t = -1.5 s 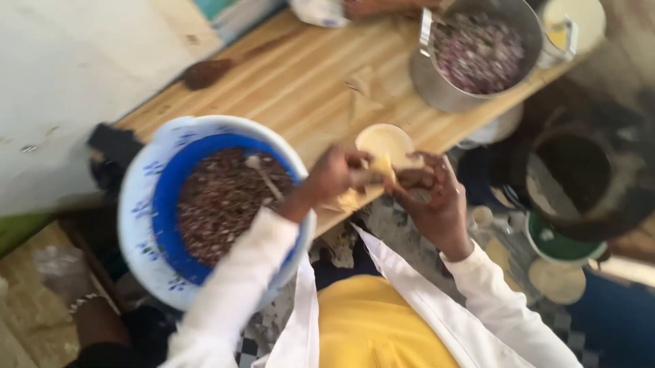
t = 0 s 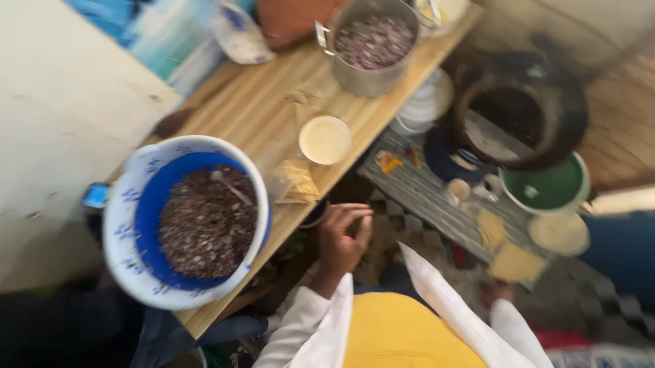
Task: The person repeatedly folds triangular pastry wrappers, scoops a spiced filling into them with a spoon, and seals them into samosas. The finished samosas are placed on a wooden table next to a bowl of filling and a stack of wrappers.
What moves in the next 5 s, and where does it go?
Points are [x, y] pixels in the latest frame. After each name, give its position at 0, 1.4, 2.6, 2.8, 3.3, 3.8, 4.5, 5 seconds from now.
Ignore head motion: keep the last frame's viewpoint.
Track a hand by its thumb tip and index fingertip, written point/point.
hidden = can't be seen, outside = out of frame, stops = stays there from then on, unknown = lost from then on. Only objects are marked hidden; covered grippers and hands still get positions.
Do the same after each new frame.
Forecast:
cream tub with yellow residue: [442, 12] [442, 12] [442, 12] [442, 12] [442, 12] [442, 12] [442, 12] outside
left hand: [367, 216]/[369, 213] [276, 139]/[274, 136] [433, 249]/[435, 244] [456, 248]/[458, 241] [447, 252]/[448, 245] [350, 232]/[349, 224] [336, 140]/[335, 134] [384, 79]/[383, 76]
right hand: [493, 286]/[502, 280] [401, 155]/[399, 140] [498, 301]/[503, 297] [487, 296]/[492, 287] [496, 268]/[502, 258] [417, 224]/[414, 211] outside/[489, 3] [468, 6]/[465, 8]

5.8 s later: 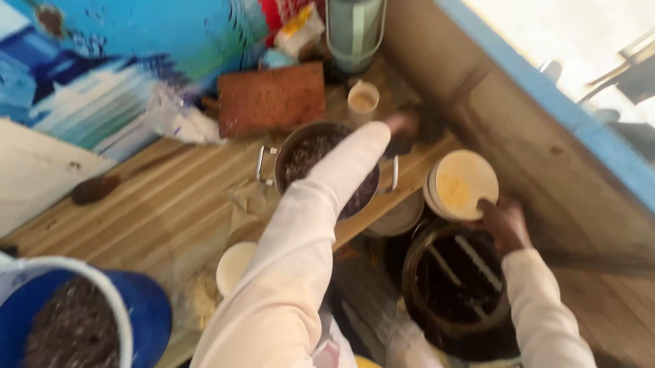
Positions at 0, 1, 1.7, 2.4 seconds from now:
dark grey rag: [422, 125] [434, 189] outside [383, 367]
left hand: [413, 146]/[416, 142] [375, 283]/[393, 261] outside outside
right hand: [480, 202]/[474, 195] [389, 320]/[378, 306] outside outside

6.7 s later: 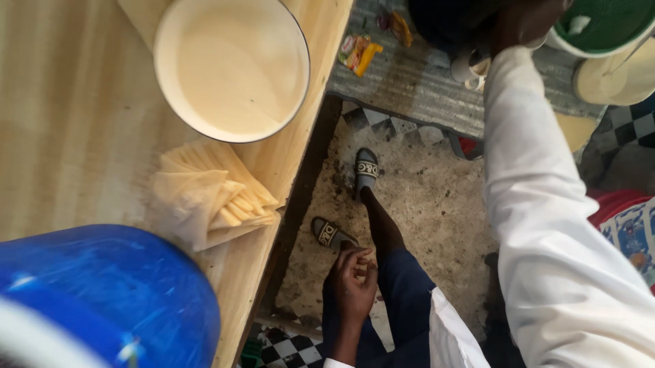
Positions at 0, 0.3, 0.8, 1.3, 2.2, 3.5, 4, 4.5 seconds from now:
dark grey rag: hidden [459, 74] [442, 171] outside outside stops
metal spoon: hidden hidden [21, 330] [21, 330] [21, 330] hidden hidden [30, 306]
left hand: [372, 262]/[370, 251] [361, 287]/[358, 279] [346, 295]/[340, 282] [388, 227]/[377, 207] outside outside outside outside

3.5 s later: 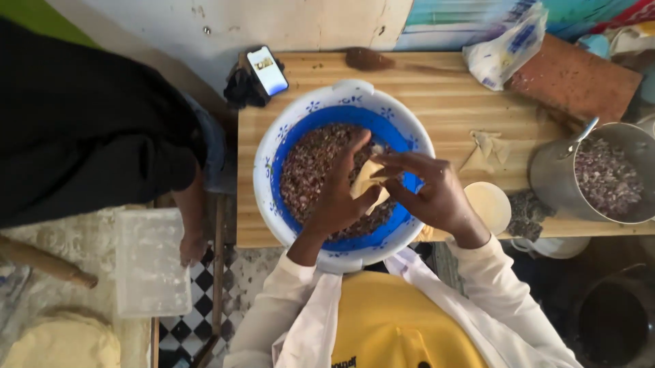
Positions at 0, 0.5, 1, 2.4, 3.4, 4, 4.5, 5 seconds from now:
metal spoon: hidden hidden [378, 149] [354, 193] hidden hidden hidden hidden
pastry wrapper folded into a samosa: [369, 184] [346, 193] [300, 202] [332, 191] [338, 186] [365, 185] [402, 204] [436, 179]
left hand: [378, 195]/[367, 137] [377, 226]/[360, 158] [334, 234]/[316, 180] [357, 231]/[345, 168] [368, 227]/[364, 190] [388, 207]/[396, 185] [403, 227]/[413, 190] [412, 187]/[415, 181]
right hand: [391, 183]/[383, 157] [373, 143]/[363, 127] [385, 173]/[393, 168] [403, 202]/[386, 189] [386, 224]/[361, 188] [388, 204]/[375, 175] [410, 217]/[404, 190] [459, 200]/[464, 185]

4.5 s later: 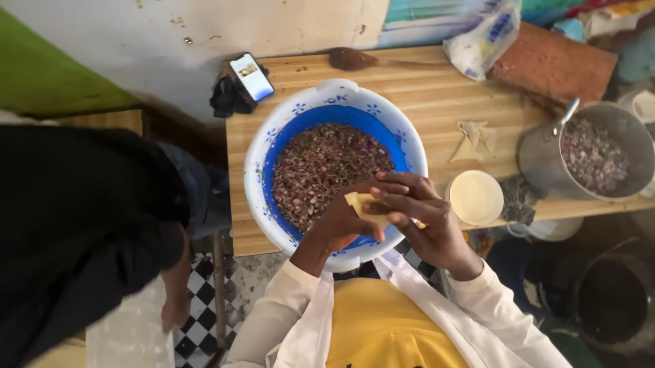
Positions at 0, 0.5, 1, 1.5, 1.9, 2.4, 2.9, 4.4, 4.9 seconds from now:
pastry wrapper folded into a samosa: [368, 208] [373, 190] [377, 182] [386, 198] [398, 216] [372, 180] [453, 215] [443, 119] [443, 119]
left hand: [381, 225]/[388, 188] [388, 185]/[391, 178] [394, 183]/[391, 166] [396, 195]/[396, 176] [397, 225]/[402, 192] [358, 171]/[365, 162] [466, 221]/[460, 203] [412, 243]/[413, 223] [427, 285]/[422, 273]
right hand: [385, 216]/[376, 190] [435, 193]/[439, 178] [455, 220]/[465, 205] [495, 200]/[506, 179] [407, 258]/[403, 215] [377, 215]/[387, 204] [473, 222]/[496, 193] [413, 204]/[413, 195] [419, 207]/[419, 195]

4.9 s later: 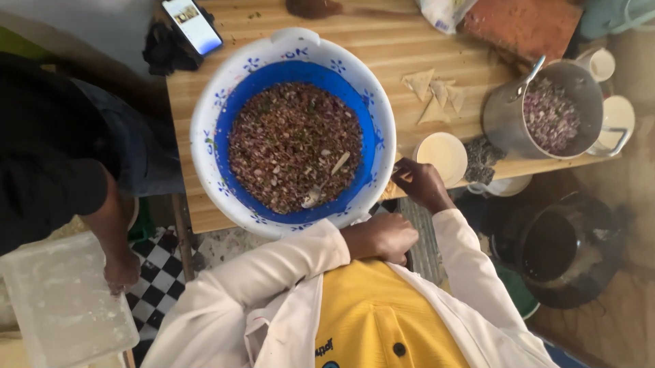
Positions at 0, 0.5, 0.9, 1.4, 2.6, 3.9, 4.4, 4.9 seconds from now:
metal spoon: [325, 180] [325, 180] [325, 180] [325, 180] hidden [343, 150] [322, 163] hidden
pastry wrapper shaped into a cone: hidden hidden [423, 114] [352, 138] [257, 171] [274, 167] [269, 159] [291, 147]
left hand: [399, 258]/[395, 246] [398, 229]/[398, 215] [417, 182]/[428, 148] [343, 156]/[336, 127] [266, 195]/[249, 141] [289, 199]/[271, 140] [290, 193]/[275, 155] [314, 185]/[313, 152]
right hand: [394, 180]/[395, 168] [412, 160]/[410, 151] [449, 124]/[442, 108] [366, 143]/[364, 122] [334, 176]/[326, 174] [340, 152]/[327, 144] [331, 187]/[308, 162] [330, 191]/[295, 130]

